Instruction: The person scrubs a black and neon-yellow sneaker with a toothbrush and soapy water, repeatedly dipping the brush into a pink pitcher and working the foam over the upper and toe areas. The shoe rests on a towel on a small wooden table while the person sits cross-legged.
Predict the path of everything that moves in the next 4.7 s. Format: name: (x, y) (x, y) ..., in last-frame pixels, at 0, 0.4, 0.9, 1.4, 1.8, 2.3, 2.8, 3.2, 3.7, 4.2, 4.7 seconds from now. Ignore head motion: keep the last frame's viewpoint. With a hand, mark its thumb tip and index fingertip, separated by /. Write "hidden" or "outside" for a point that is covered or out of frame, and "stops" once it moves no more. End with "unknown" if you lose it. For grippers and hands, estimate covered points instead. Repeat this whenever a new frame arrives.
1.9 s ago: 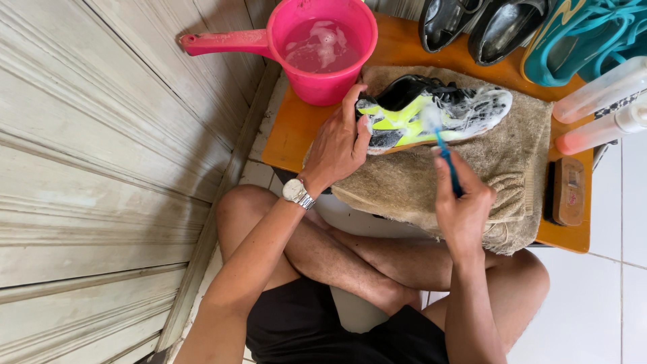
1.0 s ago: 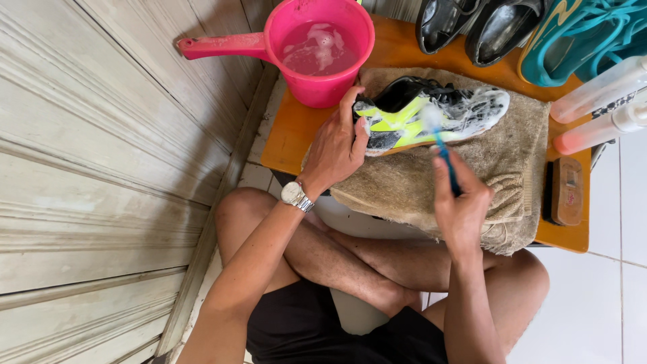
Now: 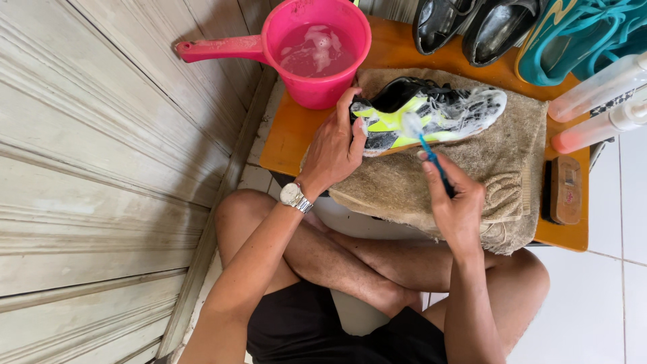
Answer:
blue toothbrush: (430, 153) (452, 147) (434, 152) (442, 151) (432, 153) (404, 153) (406, 174) (401, 135) (406, 169) (407, 163) (416, 161)
left hand: (357, 122)/(359, 90) (356, 122)/(358, 90) (356, 122)/(358, 90) (357, 122)/(359, 90) (356, 118)/(359, 90) (352, 114)/(360, 89) stops
right hand: (427, 167)/(419, 156) (448, 157)/(441, 146) (430, 165)/(422, 157) (438, 163)/(430, 153) (424, 164)/(422, 153) (402, 163)/(403, 149) (407, 188)/(411, 176) (398, 143)/(397, 134) (410, 180)/(405, 174) (413, 177)/(401, 176) (415, 173)/(407, 166)

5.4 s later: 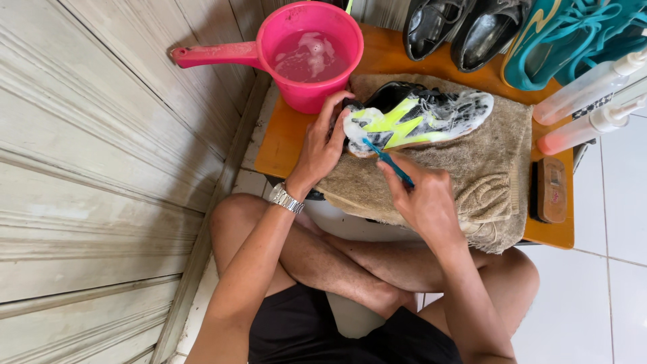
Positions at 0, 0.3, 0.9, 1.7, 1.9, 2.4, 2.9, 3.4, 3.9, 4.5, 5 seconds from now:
black and neon-yellow sneaker: (416, 118) (416, 118) (416, 118) (414, 123) (418, 128) (429, 132) (411, 128) (421, 121) (412, 125) (416, 126) (412, 130)
blue toothbrush: (383, 157) (397, 165) (420, 156) (443, 164) (483, 163) (508, 147) (499, 150) (517, 181) (495, 185) (477, 185) (474, 186)
left hand: (344, 115)/(354, 97) (346, 116)/(355, 97) (343, 112)/(356, 95) (346, 121)/(358, 104) (351, 125)/(363, 109) (452, 115)/(396, 134) (422, 117)/(408, 118) (404, 116)/(412, 112) (405, 122)/(438, 126) (386, 160)/(376, 150) (447, 108)/(437, 106)
right hand: (386, 162)/(387, 155) (397, 177)/(395, 166) (413, 170)/(410, 159) (441, 173)/(431, 174) (482, 175)/(476, 172) (503, 153)/(494, 156) (494, 158)/(485, 159) (527, 189)/(505, 202) (500, 193)/(489, 209) (483, 195)/(474, 206) (478, 196)/(476, 214)

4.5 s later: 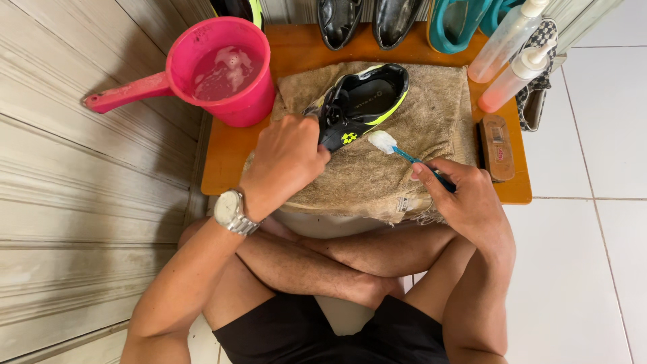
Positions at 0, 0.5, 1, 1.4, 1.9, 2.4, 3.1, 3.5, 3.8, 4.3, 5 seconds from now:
black and neon-yellow sneaker: (344, 114) (342, 119) (337, 116) (336, 118) (334, 93) (334, 88) (338, 97) (340, 100) stops
blue toothbrush: (411, 160) (409, 161) (399, 162) (386, 161) (368, 129) (346, 134) (338, 133) (341, 138) (348, 138) (310, 141) (341, 150)
left hand: (320, 155)/(311, 147) (370, 89)/(356, 90) (300, 155)/(263, 119) (312, 175)/(274, 121) (301, 128)/(283, 119) (290, 116)/(288, 126) (293, 119)/(276, 114) (299, 135)/(277, 122) (298, 143)/(276, 121) (292, 144)/(274, 117) (289, 141)/(272, 119)
right hand: (418, 168)/(415, 181) (413, 170)/(418, 189) (406, 172)/(405, 184) (393, 169)/(392, 181) (367, 141)/(367, 140) (347, 145)/(354, 138) (356, 147)/(340, 163) (341, 151)/(338, 159) (349, 145)/(344, 157) (310, 151)/(313, 157) (344, 162)/(344, 162)

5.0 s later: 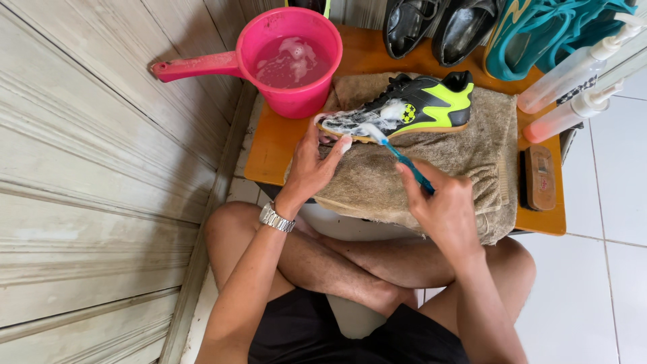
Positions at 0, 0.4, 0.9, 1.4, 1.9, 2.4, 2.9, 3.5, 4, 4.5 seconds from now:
blue toothbrush: (398, 157) (389, 157) (418, 143) (414, 141) (407, 146) (424, 138) (427, 134) (433, 118) (436, 130) (442, 119)
right hand: (400, 169)/(398, 169) (388, 167)/(385, 172) (417, 154)/(410, 162) (415, 153)/(413, 155) (402, 159)/(398, 162) (425, 143)/(431, 140) (426, 146)/(419, 141) (434, 125)/(438, 119) (434, 141)/(429, 135) (452, 134)/(433, 137)

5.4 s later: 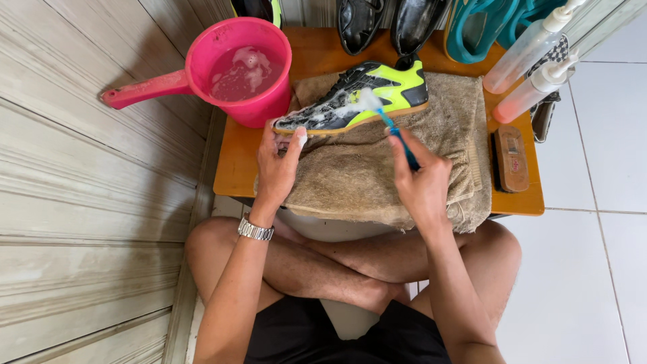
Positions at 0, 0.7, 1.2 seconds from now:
blue toothbrush: (392, 128) (356, 144) (368, 149)
right hand: (392, 142)/(385, 134) (356, 158)/(355, 146) (369, 161)/(371, 151)

